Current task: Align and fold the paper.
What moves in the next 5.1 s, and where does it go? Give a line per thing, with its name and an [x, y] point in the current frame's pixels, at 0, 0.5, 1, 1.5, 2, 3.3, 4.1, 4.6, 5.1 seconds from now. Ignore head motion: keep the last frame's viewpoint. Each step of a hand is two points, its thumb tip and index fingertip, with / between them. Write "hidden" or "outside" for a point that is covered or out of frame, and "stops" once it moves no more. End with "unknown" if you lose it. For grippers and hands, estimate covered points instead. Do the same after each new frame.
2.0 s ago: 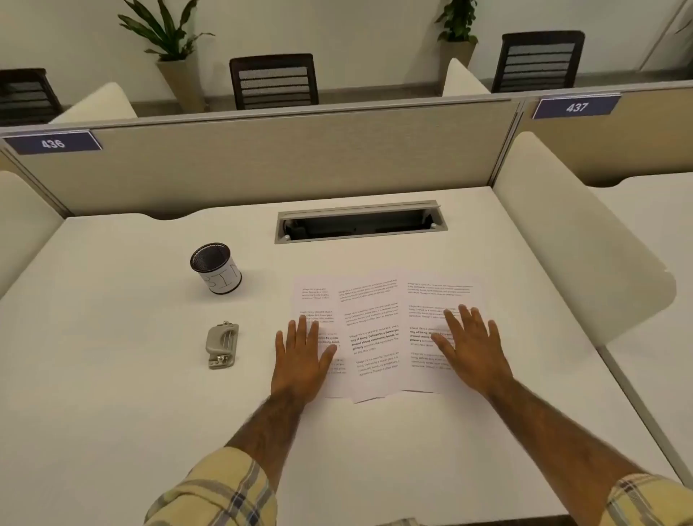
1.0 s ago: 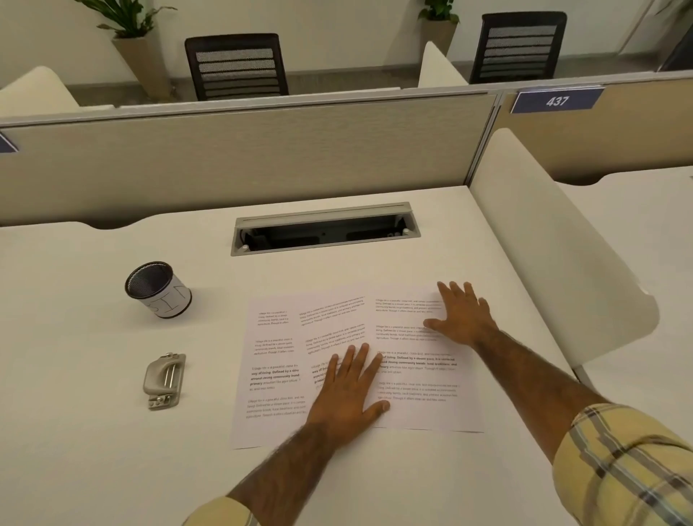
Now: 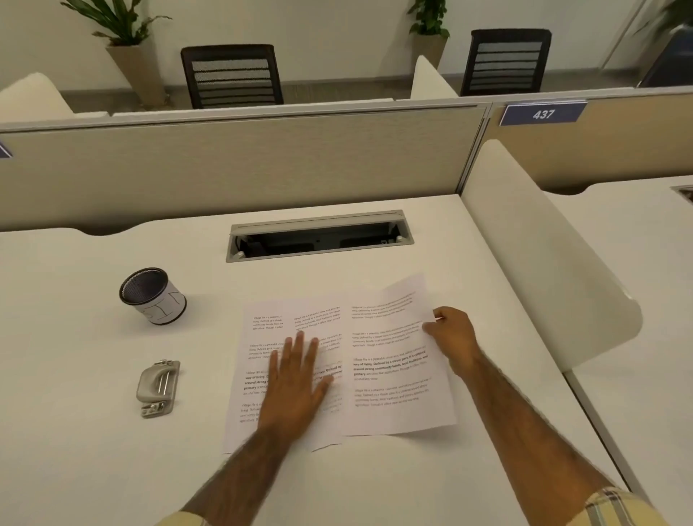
stack of printed paper sheets: [352, 363] [339, 369] [335, 369] [355, 367] [329, 373] [337, 370] [345, 346] [347, 341] [331, 291]
left hand: [328, 375]/[310, 337] [310, 387]/[301, 347] [311, 387]/[301, 348] [324, 382]/[306, 345] [283, 393]/[257, 356] [281, 365]/[262, 342] [306, 327]/[304, 317] [309, 330]/[308, 320] [266, 294]/[259, 275]
right hand: [427, 328]/[423, 324] [355, 328]/[362, 310] [344, 325]/[354, 293] [411, 346]/[407, 345] [370, 352]/[368, 357] [359, 336]/[350, 329] [380, 319]/[383, 306] [388, 327]/[386, 312] [408, 344]/[404, 327]

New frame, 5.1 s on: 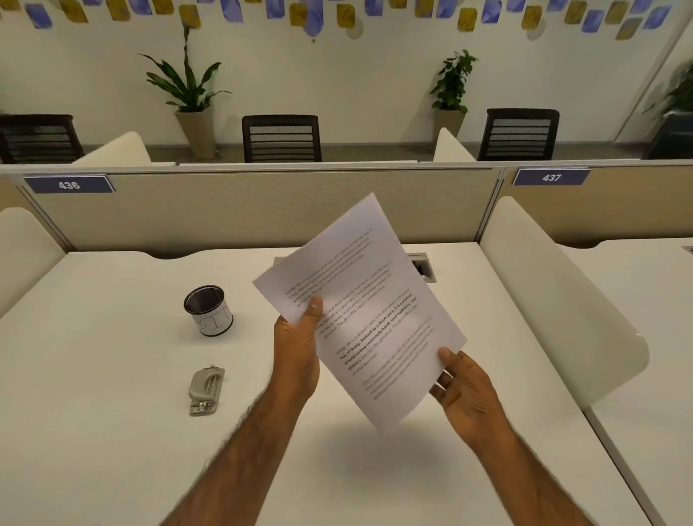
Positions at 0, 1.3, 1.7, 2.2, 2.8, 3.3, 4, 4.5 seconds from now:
stack of printed paper sheets: [366, 309] [370, 348] [368, 358] [358, 337] [373, 333] [367, 354] [360, 310] [372, 309]
left hand: [321, 299]/[316, 285] [311, 355]/[311, 349] [314, 357]/[314, 351] [309, 342]/[312, 333] [329, 334]/[335, 323] [341, 344]/[342, 332] [324, 308]/[327, 293] [287, 307]/[297, 296]
right hand: [433, 354]/[429, 342] [430, 357]/[430, 345] [431, 358]/[428, 350] [427, 363]/[434, 360] [409, 336]/[407, 323] [399, 342]/[398, 329] [411, 354]/[432, 341] [431, 341]/[432, 326]

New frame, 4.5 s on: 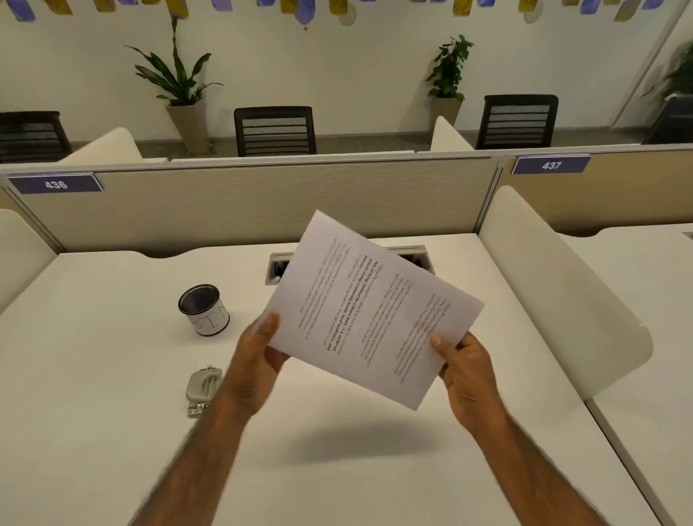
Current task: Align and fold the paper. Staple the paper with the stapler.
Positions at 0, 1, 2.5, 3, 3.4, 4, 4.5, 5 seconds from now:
stack of printed paper sheets: [370, 307] [365, 344] [359, 359] [358, 347] [349, 355] [353, 363] [381, 367] [377, 379]
grey metal hole punch: [202, 390] [202, 390] [202, 390] [202, 390] [202, 390] [204, 391] [264, 378] [281, 389]
left hand: [282, 308]/[293, 295] [311, 350]/[309, 343] [322, 350]/[326, 343] [327, 342]/[331, 338] [268, 341]/[284, 349] [199, 375]/[197, 377] [257, 367]/[258, 366] [272, 376]/[272, 375]
right hand: [432, 338]/[432, 322] [423, 342]/[425, 330] [402, 357]/[391, 337] [401, 346]/[389, 333] [388, 348]/[384, 344] [388, 357]/[385, 353] [418, 363]/[414, 358] [412, 375]/[407, 370]

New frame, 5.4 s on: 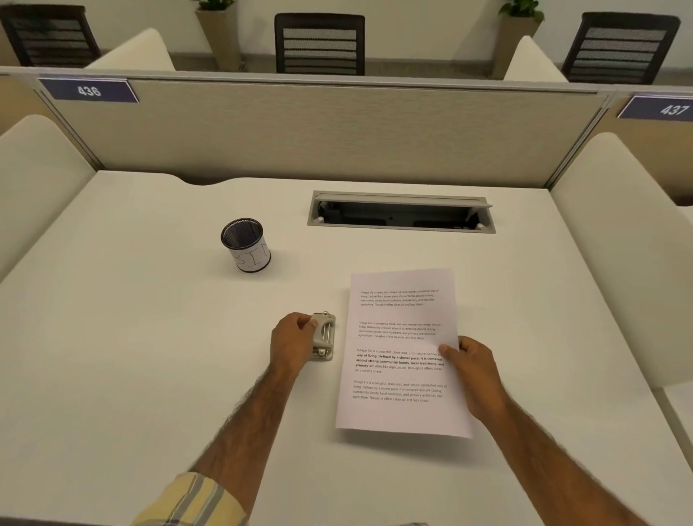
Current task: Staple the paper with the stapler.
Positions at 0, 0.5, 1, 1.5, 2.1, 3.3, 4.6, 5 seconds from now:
stack of printed paper sheets: [403, 349] [388, 349] [379, 339] [380, 341] [379, 342] [379, 341] [390, 340] [403, 336]
grey metal hole punch: [321, 336] [322, 338] [325, 338] [325, 338] [330, 338] [333, 339] [330, 339] [303, 329]
left hand: [311, 322]/[311, 326] [313, 323]/[315, 326] [316, 324]/[316, 325] [308, 308]/[312, 311] [322, 301]/[308, 289] [324, 302]/[305, 282] [327, 329]/[327, 330] [294, 322]/[297, 319]
right hand: [440, 350]/[436, 346] [425, 350]/[421, 346] [416, 337]/[413, 337] [419, 338]/[418, 343] [417, 339]/[416, 343] [418, 337]/[415, 340] [427, 336]/[422, 333] [441, 333]/[437, 329]

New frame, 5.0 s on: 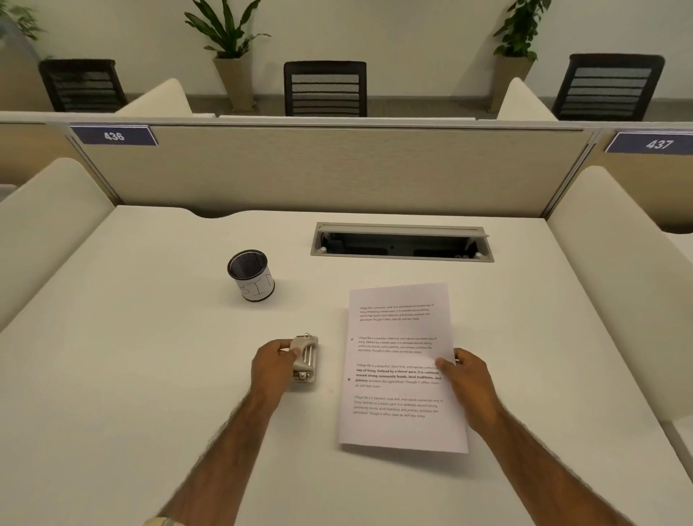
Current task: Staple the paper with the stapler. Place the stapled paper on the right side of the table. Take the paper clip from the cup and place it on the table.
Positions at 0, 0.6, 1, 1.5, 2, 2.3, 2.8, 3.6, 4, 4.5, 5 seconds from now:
stack of printed paper sheets: [402, 365] [427, 368] [442, 364] [495, 346] [504, 326] [507, 322] [501, 322] [509, 320] stops
grey metal hole punch: [303, 358] [257, 359] stops
left hand: [295, 351]/[298, 348] [248, 351]/[251, 348] [319, 332]/[319, 325] [439, 336]/[440, 340] [460, 312]/[460, 316] [465, 306]/[455, 300] [496, 337]/[477, 306] [370, 367]/[354, 336] [329, 394]/[309, 357] [325, 403]/[305, 364] [324, 401]/[304, 365]
right hand: [439, 362]/[435, 358] [465, 368]/[461, 362] [483, 366]/[479, 361] [540, 344]/[537, 344] [547, 321]/[550, 321] [552, 314]/[549, 313] [519, 328]/[531, 310] [492, 383]/[490, 368] [395, 395]/[389, 383] [342, 354]/[343, 355] [337, 346]/[338, 349]

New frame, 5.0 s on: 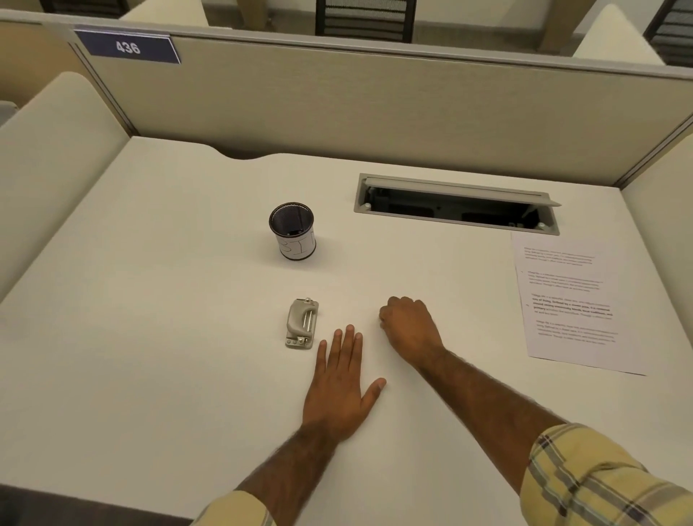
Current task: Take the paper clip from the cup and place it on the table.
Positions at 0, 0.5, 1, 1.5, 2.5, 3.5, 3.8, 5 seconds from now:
right hand: [389, 317]/[388, 319] [386, 318]/[384, 314] [339, 256]/[339, 254] [297, 209]/[293, 211] [288, 207]/[293, 206] [310, 209]/[308, 214] [385, 314]/[376, 311] [409, 354]/[400, 353]

